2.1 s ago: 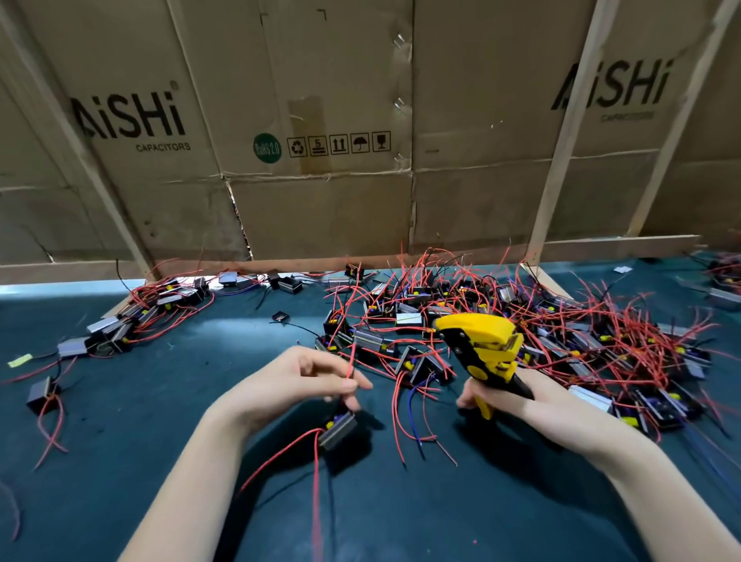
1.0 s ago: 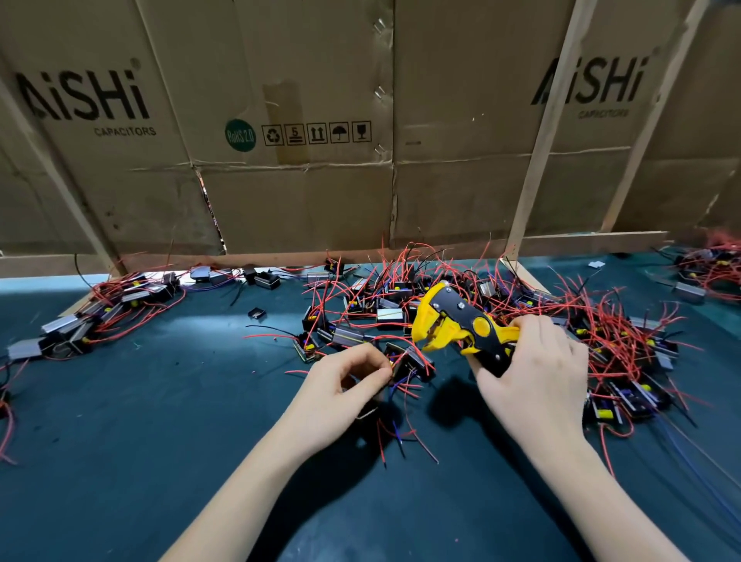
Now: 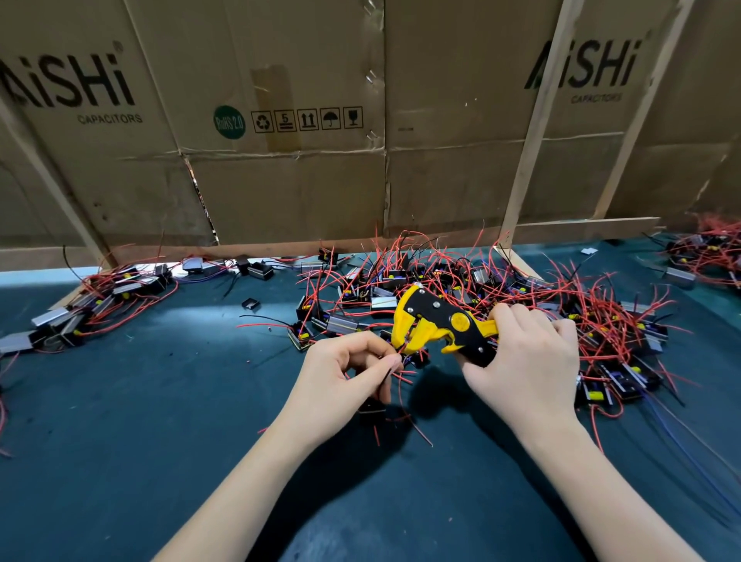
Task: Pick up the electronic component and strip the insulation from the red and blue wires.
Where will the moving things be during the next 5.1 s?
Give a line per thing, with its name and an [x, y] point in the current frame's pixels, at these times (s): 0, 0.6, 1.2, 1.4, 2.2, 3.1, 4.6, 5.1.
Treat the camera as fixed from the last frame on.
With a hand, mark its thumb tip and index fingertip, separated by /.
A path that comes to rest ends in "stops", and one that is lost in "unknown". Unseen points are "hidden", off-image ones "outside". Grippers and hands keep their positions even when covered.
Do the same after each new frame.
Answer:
yellow and black wire stripper: [447, 324] [462, 318] [455, 322] [451, 325] [443, 341] [468, 316] [457, 313] [457, 315]
black and silver component with wires: [370, 408] [370, 400] [380, 401] [373, 405] hidden [350, 308] stops
left hand: [398, 357]/[396, 369] [383, 350]/[385, 346] [400, 376]/[400, 375] [398, 368]/[395, 373] [394, 370]/[391, 380] [367, 363]/[333, 302] [101, 343]/[77, 332] [226, 277]/[220, 267]
right hand: [462, 348]/[501, 338] [474, 339]/[511, 323] [474, 352]/[508, 325] [478, 356]/[507, 326] [460, 369]/[495, 364] [483, 351]/[511, 330] [434, 351]/[432, 365] [430, 351]/[431, 364]

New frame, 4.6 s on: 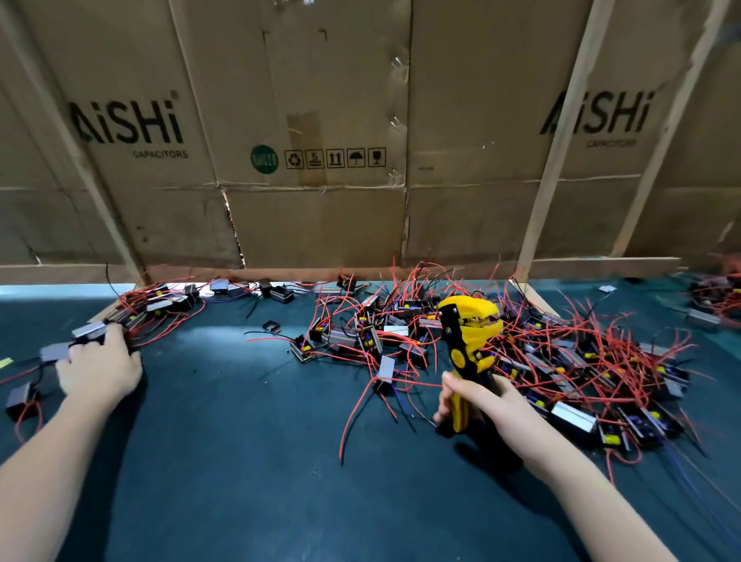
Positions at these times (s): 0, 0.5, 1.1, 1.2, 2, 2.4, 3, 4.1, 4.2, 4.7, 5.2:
yellow and black wire stripper: [470, 348] [470, 349] [458, 358] [449, 364] [507, 344] [470, 356] [476, 350] [463, 355] stops
black and silver component with wires: hidden [261, 291] [322, 414] [322, 414] [327, 423] [388, 470] [372, 508] [352, 490] [363, 490] [360, 479] [357, 471]
left hand: [131, 356]/[111, 345] [253, 302]/[249, 293] [311, 360]/[303, 378] [324, 365]/[315, 367] [345, 382]/[342, 385] [382, 393]/[377, 410] [397, 469]/[414, 474] [370, 375]/[396, 413] [376, 380]/[396, 412] [440, 469]/[432, 459] [397, 411]/[402, 417]
right hand: [446, 384]/[444, 398] [442, 384]/[443, 397] [437, 406]/[436, 406] [429, 413]/[435, 415] [466, 373]/[464, 381] [453, 382]/[474, 380] [459, 374]/[479, 372] [472, 382]/[509, 374] stops

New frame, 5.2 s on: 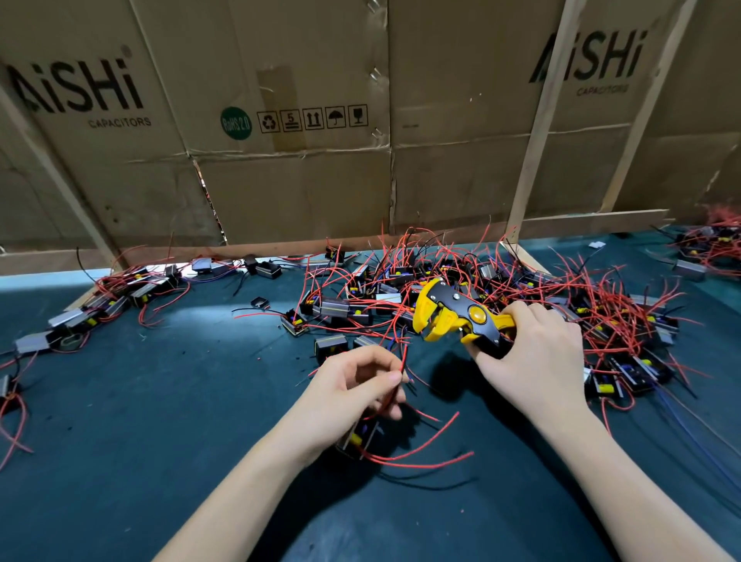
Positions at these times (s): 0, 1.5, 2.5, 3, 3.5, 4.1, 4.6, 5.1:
yellow and black wire stripper: [461, 315] [432, 335] [433, 341] [437, 337] stops
black and silver component with wires: [358, 437] [339, 431] [339, 428] [339, 426] [340, 428] [338, 439] [352, 450] [348, 453]
left hand: [395, 376]/[400, 382] [380, 370]/[384, 386] [381, 359]/[385, 380] [377, 359]/[383, 369] [383, 378]/[388, 379] [372, 373]/[378, 376] [378, 381]/[375, 363] [404, 391]/[387, 399]
right hand: [470, 341]/[507, 330] [452, 360]/[493, 335] [452, 365]/[487, 348] [449, 360]/[490, 344] stops

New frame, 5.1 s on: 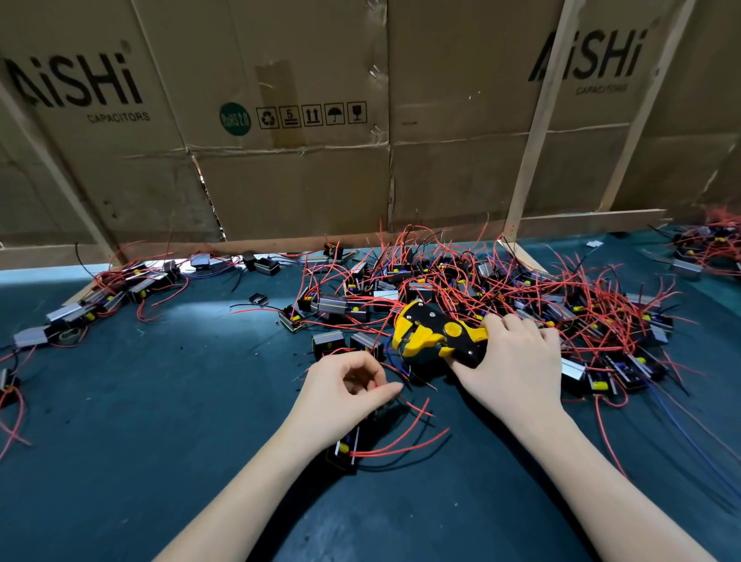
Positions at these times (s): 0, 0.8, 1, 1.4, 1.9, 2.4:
yellow and black wire stripper: [439, 334] [436, 333] [437, 331] [436, 333] [429, 337] [451, 323]
black and silver component with wires: [344, 447] [346, 434] [345, 433] [341, 432] [340, 434] [342, 427]
left hand: [400, 386]/[383, 394] [389, 369]/[389, 382] [390, 367]/[390, 382] [381, 365]/[383, 380] [383, 367]/[385, 383] [374, 362]/[373, 376]
right hand: [447, 358]/[489, 342] [448, 360]/[491, 342] [448, 358]/[491, 339] [451, 361]/[489, 339] [449, 363]/[483, 353] [462, 350]/[498, 329]

